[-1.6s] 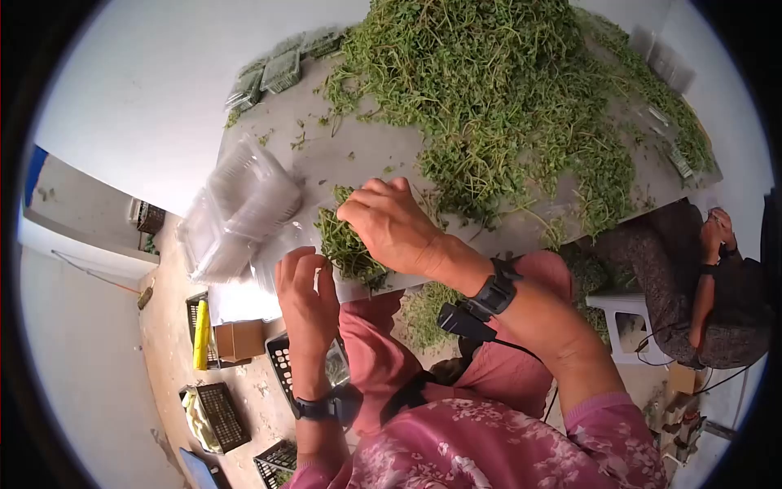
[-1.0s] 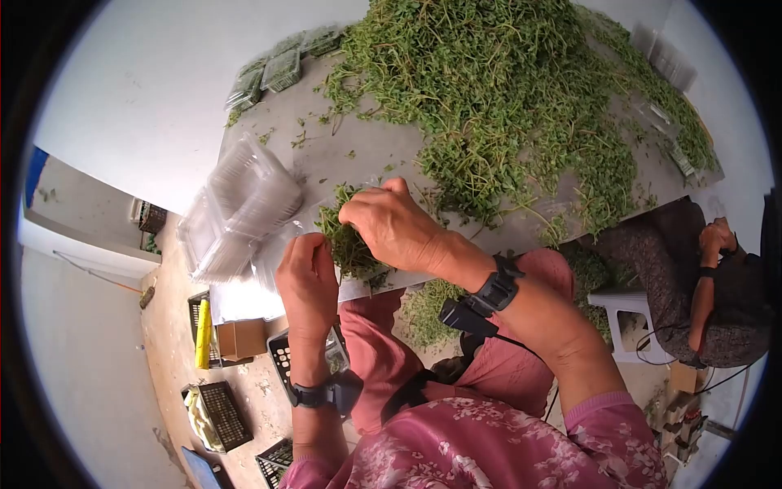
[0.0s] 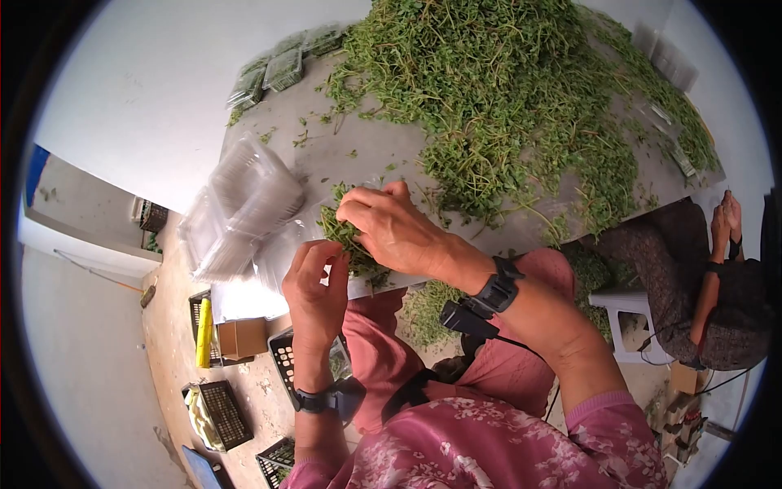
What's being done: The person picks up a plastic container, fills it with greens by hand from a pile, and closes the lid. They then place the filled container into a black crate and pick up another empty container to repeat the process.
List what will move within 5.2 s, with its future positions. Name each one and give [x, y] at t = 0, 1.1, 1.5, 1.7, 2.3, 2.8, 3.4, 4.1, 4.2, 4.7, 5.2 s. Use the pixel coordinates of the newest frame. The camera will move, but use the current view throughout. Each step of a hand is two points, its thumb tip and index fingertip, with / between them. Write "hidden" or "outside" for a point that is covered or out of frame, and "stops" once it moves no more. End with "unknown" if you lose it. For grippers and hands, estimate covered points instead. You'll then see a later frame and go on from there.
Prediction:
left hand: [342, 257]/[339, 248] [328, 278]/[326, 266] [338, 287]/[330, 278] [337, 285]/[329, 285] [287, 268]/[284, 269] [316, 267]/[312, 260] [353, 287]/[340, 276] [352, 283]/[349, 274] [353, 281]/[350, 272] [348, 276]/[347, 272] [306, 245]/[305, 247]
right hand: [367, 232]/[344, 223] [363, 222]/[361, 225] [363, 222]/[359, 226] [362, 222]/[360, 226] [364, 219]/[358, 225] [363, 211]/[348, 210] [356, 241]/[354, 240] [358, 240]/[356, 240] [357, 240]/[355, 240] [357, 240]/[355, 240] [356, 239]/[347, 234]

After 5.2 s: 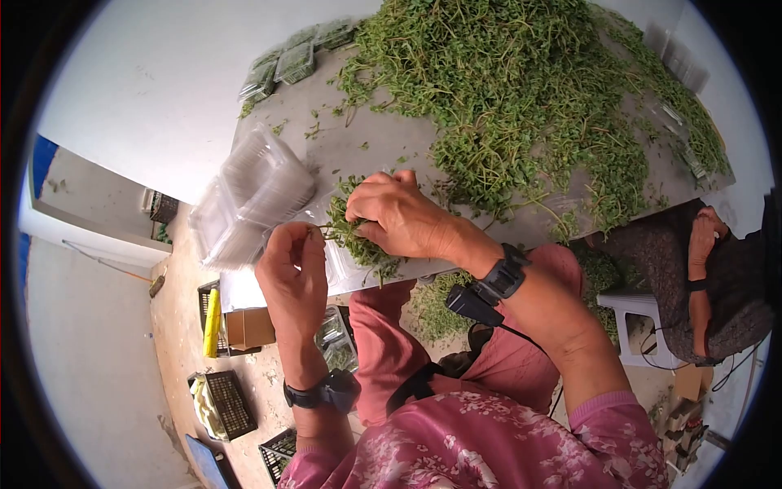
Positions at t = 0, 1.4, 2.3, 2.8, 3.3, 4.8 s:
bunch of leafy greens: [362, 230] [376, 217] [368, 213] [361, 222] stops
left hand: [315, 234]/[314, 235] [370, 238]/[371, 227] [367, 237]/[368, 226] [313, 237]/[311, 229] [331, 243]/[329, 234] [354, 243]/[339, 214]
right hand: [365, 230]/[356, 224] [426, 152]/[429, 146] [478, 138]/[475, 134] [381, 172]/[379, 165] [376, 196]/[370, 188] [478, 145]/[482, 143]

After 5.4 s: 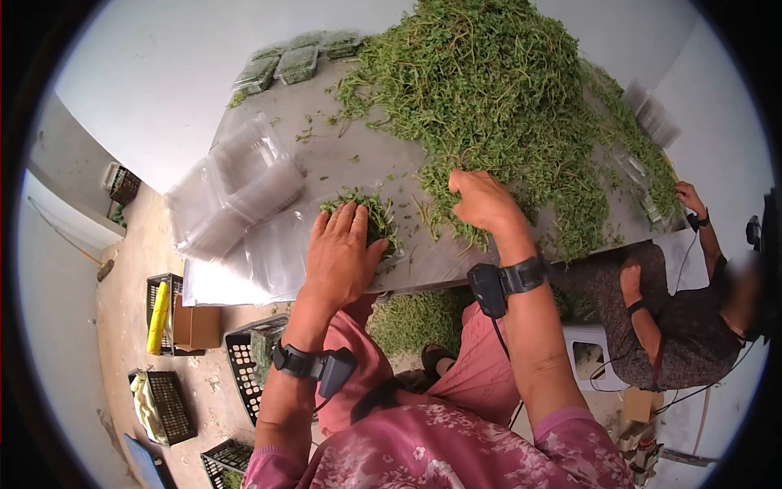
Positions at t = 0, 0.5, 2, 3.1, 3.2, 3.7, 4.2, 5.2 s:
clear plastic clamshell container: [336, 235] [336, 235] [336, 235] [336, 235] [336, 235] [328, 240] [328, 239] [356, 221]
bunch of leafy greens: [364, 224] [358, 225] [358, 223] [355, 229] [352, 232] [351, 234] [357, 233] [355, 225]
left hand: [379, 242]/[359, 206] [381, 242]/[359, 204] [367, 242]/[364, 222] [341, 268]/[341, 241] [340, 300]/[339, 282] [284, 299]/[294, 296] [276, 288]/[280, 285] [362, 275]/[349, 249]
right hand: [458, 204]/[461, 190] [445, 161]/[441, 155] [433, 175]/[434, 178] [365, 195]/[362, 188] [363, 207]/[359, 203] [360, 218]/[358, 214] [404, 191]/[409, 188] [396, 200]/[382, 195]

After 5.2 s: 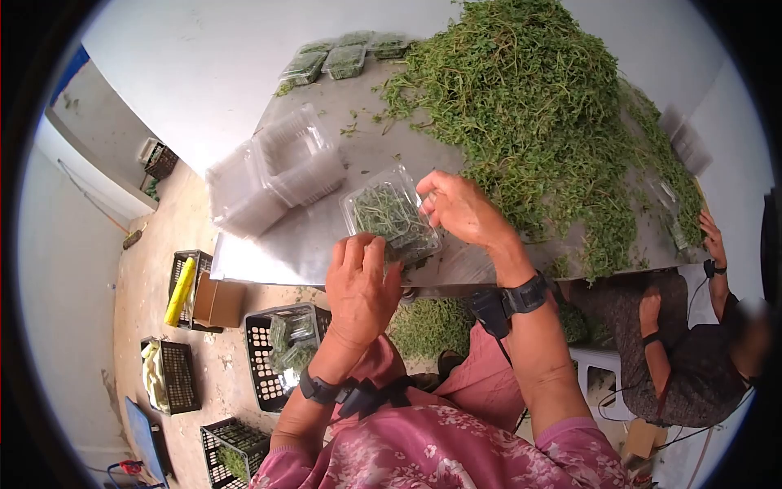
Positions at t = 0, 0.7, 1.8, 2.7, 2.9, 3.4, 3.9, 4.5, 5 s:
clear plastic clamshell container: [391, 218] [391, 222] [394, 251] [341, 325] [329, 340] [345, 379] [345, 378] [339, 363] [306, 372]
bunch of leafy greens: [391, 219] [391, 222] [394, 251] [343, 324] [330, 339] [346, 378] [346, 377] [340, 363] [307, 371]
left hand: [393, 266]/[384, 240] [385, 255]/[374, 236] [371, 195]/[372, 205] [282, 303]/[294, 310] [273, 327]/[284, 334] [295, 374]/[301, 378] [297, 375]/[300, 379] [298, 377]/[305, 370] [287, 380]/[285, 368]
right hand: [433, 199]/[420, 193] [412, 207]/[424, 208] [406, 224]/[400, 216] [345, 289]/[346, 282] [324, 307]/[328, 302] [345, 351]/[352, 350] [342, 351]/[348, 348] [344, 338]/[352, 343] [325, 358]/[329, 363]

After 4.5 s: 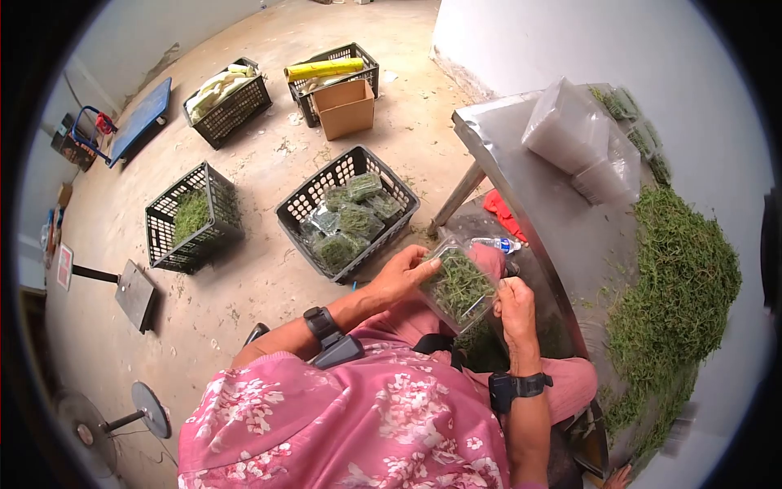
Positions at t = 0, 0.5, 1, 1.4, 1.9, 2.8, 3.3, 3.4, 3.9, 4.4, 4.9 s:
clear plastic clamshell container: [457, 286] [427, 260] [340, 264] [303, 219] [304, 220] hidden hidden hidden hidden hidden hidden
bunch of leafy greens: [457, 286] [427, 260] [340, 264] [303, 219] [304, 220] hidden hidden hidden hidden hidden hidden
clear plastic clamshell container: hidden hidden hidden hidden hidden hidden [610, 144] [610, 144] [616, 157] [612, 153] [625, 166]
left hand: [438, 262]/[434, 259] [424, 251]/[424, 239] [336, 255]/[335, 259] [299, 217]/[275, 221] [343, 256]/[343, 261] [519, 129]/[515, 117] [555, 119]/[547, 102] [554, 123]/[547, 105] [552, 159]/[544, 123] [543, 158]/[540, 126] [555, 161]/[563, 122]
right hand: [499, 282]/[494, 290] [476, 278]/[470, 282] [486, 285]/[482, 285] [481, 286]/[477, 285] [473, 290]/[471, 288] [587, 259]/[583, 259] [615, 200]/[635, 190] [615, 207]/[632, 194] [593, 180]/[603, 170] [551, 144]/[562, 147] [551, 143]/[560, 139]

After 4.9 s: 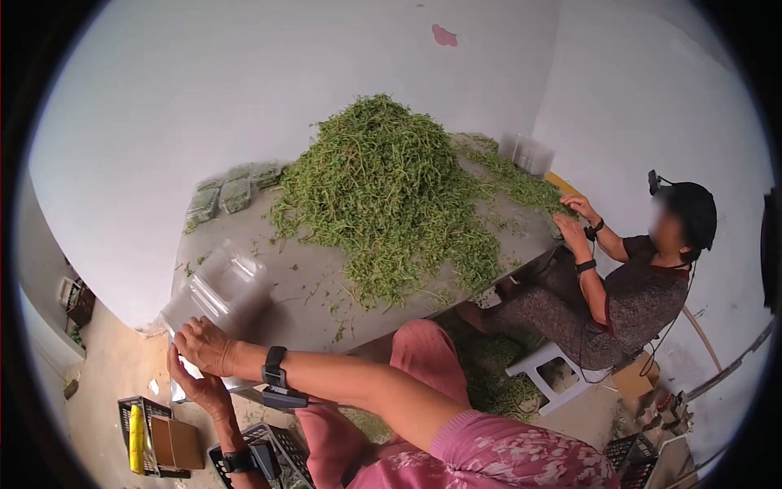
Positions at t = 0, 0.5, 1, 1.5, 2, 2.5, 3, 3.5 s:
clear plastic clamshell container: [214, 284] [220, 284] [214, 289] [204, 284] [224, 256] [328, 205] [308, 273] [302, 285]
left hand: [204, 355]/[172, 347] [196, 355]/[171, 343] [201, 354]/[194, 344] [218, 344]/[203, 343] [216, 342]/[205, 341] [198, 332]/[187, 327] [281, 328]/[250, 305] [284, 326]/[275, 312]
right hand: [191, 354]/[189, 343] [185, 362]/[181, 336] [189, 307]/[188, 297] [216, 277]/[215, 267] [260, 245]/[254, 245] [364, 213]/[361, 204] [290, 301]/[289, 281] [276, 323]/[278, 309]

